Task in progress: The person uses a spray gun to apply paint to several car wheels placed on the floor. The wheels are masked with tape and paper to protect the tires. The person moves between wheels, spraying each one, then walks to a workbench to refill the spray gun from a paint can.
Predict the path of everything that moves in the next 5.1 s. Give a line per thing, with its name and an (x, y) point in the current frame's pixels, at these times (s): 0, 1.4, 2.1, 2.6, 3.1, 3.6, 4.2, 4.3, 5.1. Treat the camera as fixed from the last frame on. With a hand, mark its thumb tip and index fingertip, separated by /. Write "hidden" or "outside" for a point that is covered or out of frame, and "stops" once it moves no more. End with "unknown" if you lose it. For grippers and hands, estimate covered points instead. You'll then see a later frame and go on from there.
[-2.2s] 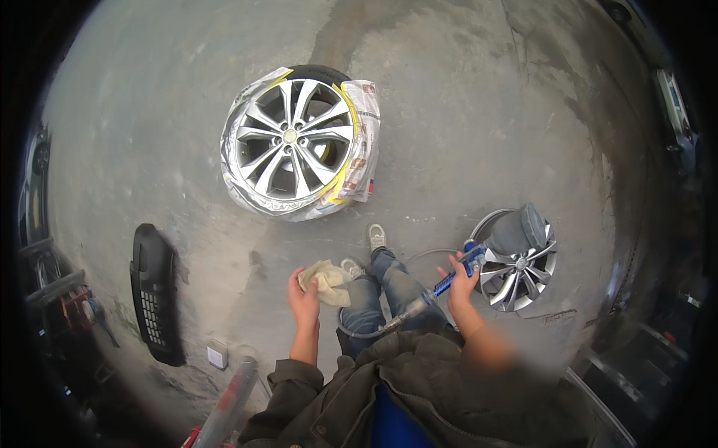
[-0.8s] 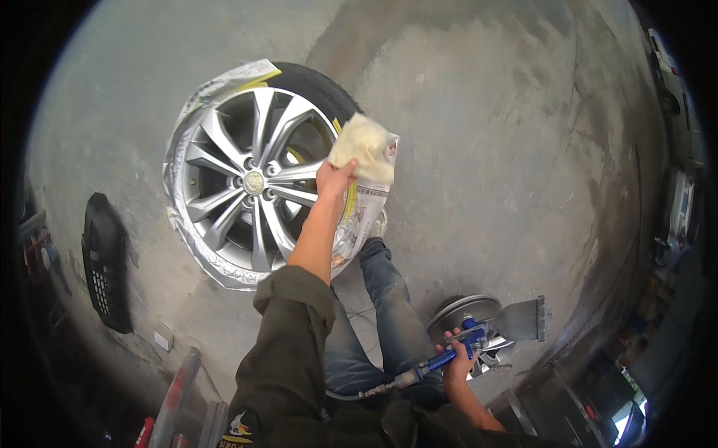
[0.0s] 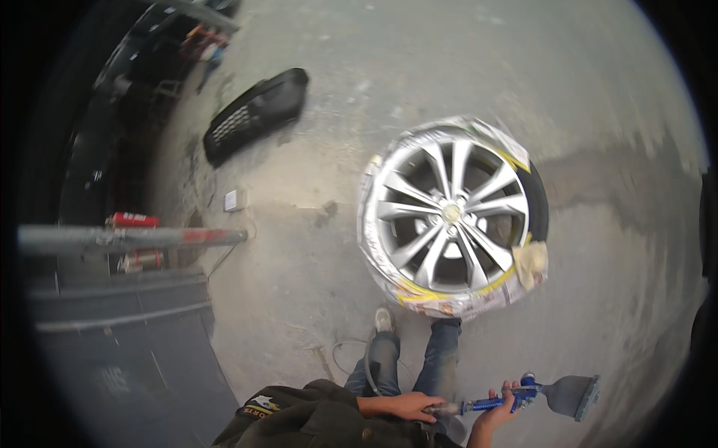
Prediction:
blue spray gun with gray cup: (532, 391) (111, 287) (219, 172) (225, 176) (186, 141) outside (171, 118) (156, 122) (138, 147)
round gray spray gun cup lid: (588, 398) (59, 287) (185, 125) (200, 151) (169, 136) (184, 6) (143, 123) (139, 134) (134, 150)
gray air hose: (371, 375) (196, 377) (281, 311) (566, 334) (566, 334) (566, 334) (566, 334) hidden hidden
left hand: (434, 417)/(443, 405) (183, 358)/(191, 362) (294, 329)/(293, 330) (349, 330)/(349, 329) (225, 316)/(227, 314) (446, 171)/(448, 181) (339, 138)/(347, 149) (282, 141)/(291, 150) (194, 223)/(196, 227)
right hand: (511, 392)/(520, 384) (128, 296)/(135, 309) (233, 196)/(239, 201) (236, 194)/(234, 183) (194, 151)/(191, 143) (213, 25)/(208, 35) (186, 103)/(186, 104) (167, 104)/(164, 111) (140, 142)/(139, 141)

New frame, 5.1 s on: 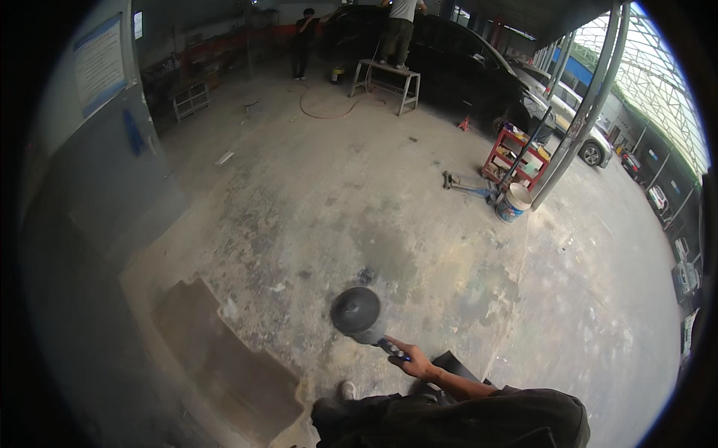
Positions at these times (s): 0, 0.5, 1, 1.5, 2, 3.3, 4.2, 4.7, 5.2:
blue spray gun with gray cup: (372, 336) (303, 239) (289, 185) (278, 128) (267, 111) (242, 87) (225, 74) (227, 72) (229, 68)
round gray spray gun cup lid: (356, 309) (291, 232) (287, 181) (275, 126) (266, 111) (239, 92) (221, 69) (224, 65) (224, 63)
left hand: outside/(301, 447) (249, 348)/(247, 347) (208, 246)/(207, 248) (230, 190)/(230, 194) (212, 155)/(212, 158) (219, 89)/(219, 90) (221, 67)/(223, 65) (225, 62)/(226, 61) (225, 60)/(225, 59)
right hand: (394, 362)/(388, 339) (317, 255)/(315, 238) (293, 195)/(296, 186) (280, 134)/(282, 128) (268, 115)/(270, 110) (245, 86)/(244, 86) (228, 74)/(225, 74) (229, 72)/(229, 71) (231, 68)/(230, 67)

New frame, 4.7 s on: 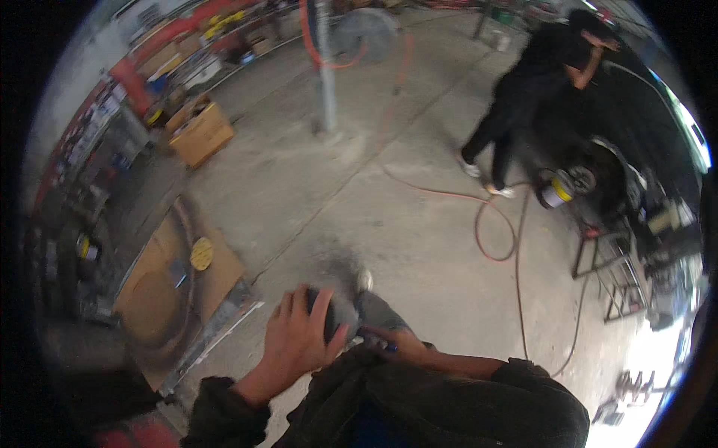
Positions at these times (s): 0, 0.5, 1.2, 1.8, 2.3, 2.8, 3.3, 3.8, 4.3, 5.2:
blue spray gun with gray cup: (353, 328) (291, 165) (211, 103) (168, 96) (137, 109) (113, 130) (100, 130) (98, 129) (96, 126) (93, 122)
round gray spray gun cup lid: (319, 315) (227, 98) (145, 74) (120, 115) (95, 149) (87, 151) (80, 149) (87, 136) stops
left hand: (340, 333)/(330, 298) (255, 145)/(245, 115) (135, 103)/(157, 92) (118, 140)/(125, 133) (99, 167)/(102, 165) (91, 164)/(93, 163) (84, 159)/(85, 161) (90, 142)/(90, 144) (91, 142)/(89, 144) (85, 138)/(83, 138)
right hand: (377, 352)/(361, 326) (309, 176)/(293, 154) (213, 108)/(211, 103) (173, 97)/(172, 97) (141, 112)/(142, 112) (116, 130)/(116, 128) (101, 130)/(102, 127) (94, 136)/(97, 131) (92, 133)/(96, 130) (91, 127)/(93, 123)

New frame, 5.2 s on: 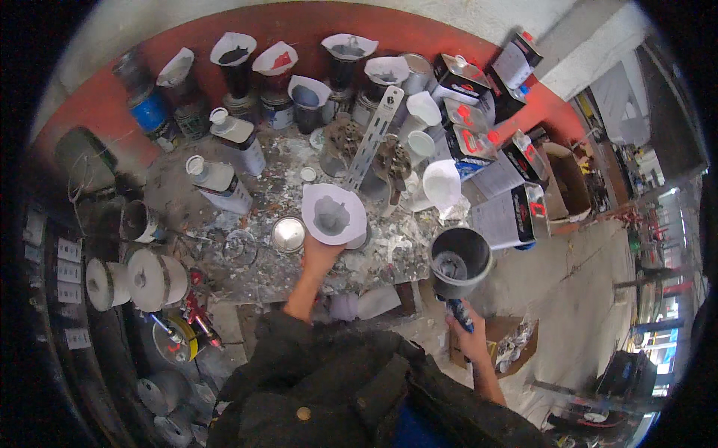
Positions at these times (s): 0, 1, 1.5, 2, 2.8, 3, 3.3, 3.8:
blue spray gun with gray cup: (454, 289) (475, 246) (486, 235) (496, 227) (505, 201) (507, 198) stops
paint can with paper strainer and metal mixing stick: (333, 215) (395, 236) (397, 232) (397, 233) (394, 227) (394, 225) (394, 223) (400, 221)
left hand: (348, 239)/(333, 216) (405, 258)/(383, 220) (408, 255)/(382, 216) (410, 256)/(386, 217) (409, 250)/(386, 209) (411, 249)/(386, 207) stops
right hand: (449, 320)/(456, 300) (501, 291)/(499, 258) (518, 278)/(511, 245) (543, 259)/(528, 229) (572, 224)/(546, 204) (574, 221)/(549, 202) (576, 220)/(552, 200) (570, 232)/(549, 203)

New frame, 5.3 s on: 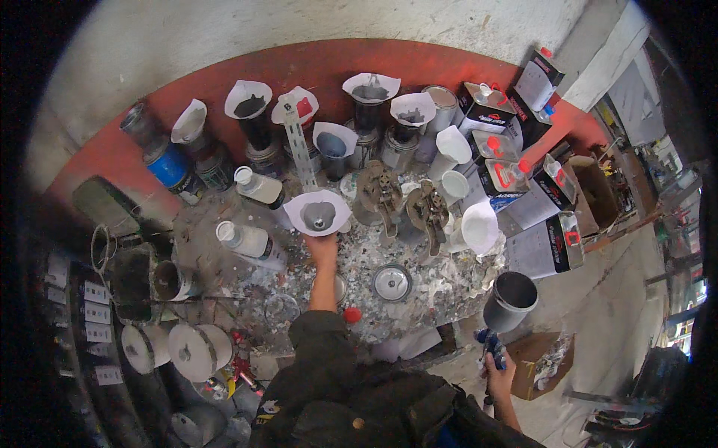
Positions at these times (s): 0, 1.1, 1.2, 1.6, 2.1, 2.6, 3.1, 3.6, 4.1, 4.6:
blue spray gun with gray cup: (499, 323) (488, 320) (488, 321) (490, 317) (492, 320) (496, 345) (450, 300) (314, 396) (259, 443) (280, 389)
round gray spray gun cup lid: (392, 283) (392, 283) (392, 283) (392, 283) (384, 274) (379, 280) (386, 337) (342, 441) outside (301, 434)
paint can with paper strainer and metal mixing stick: (317, 215) (323, 189) (322, 189) (320, 187) (320, 183) (320, 183) (320, 183) hidden hidden hidden
left hand: (337, 227)/(308, 217) (339, 201)/(317, 191) (340, 201)/(317, 191) (335, 204)/(307, 197) (397, 293)/(371, 260) (403, 302)/(378, 268) (403, 360)/(363, 343) outside outside (306, 434)/outside
right hand: (488, 355)/(487, 355) (485, 354)/(487, 348) (484, 355)/(486, 348) (481, 354)/(486, 342) (477, 354)/(483, 340) (482, 366)/(489, 355) (465, 323)/(464, 311) (348, 400)/(332, 385) (273, 430)/(275, 420) (286, 378)/(283, 376)

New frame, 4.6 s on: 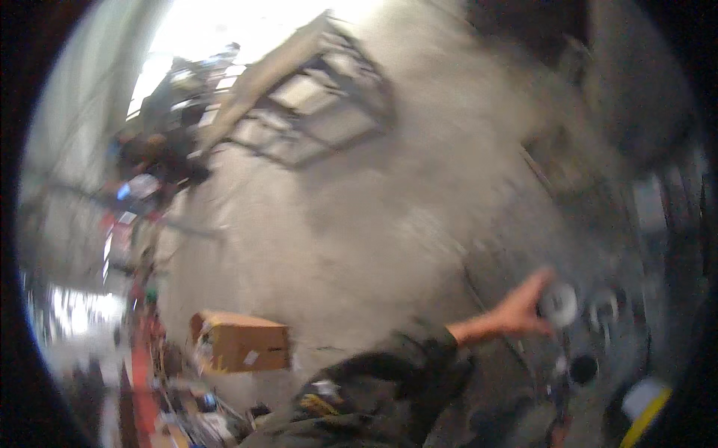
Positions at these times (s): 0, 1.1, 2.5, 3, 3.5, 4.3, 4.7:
blue spray gun with gray cup: (572, 379) (538, 342) (544, 266) stops
round gray spray gun cup lid: (558, 305) hidden (525, 199) (556, 203) (559, 214) (561, 218) (562, 220)
small cleaning brush: (590, 309) (590, 309) (590, 309) (569, 249) (560, 257) (571, 263) (564, 262)
right hand: (554, 403)/(560, 398) (526, 355)/(530, 361) (539, 236)/(542, 238) (569, 224)/(575, 227) (566, 229)/(566, 230) stops

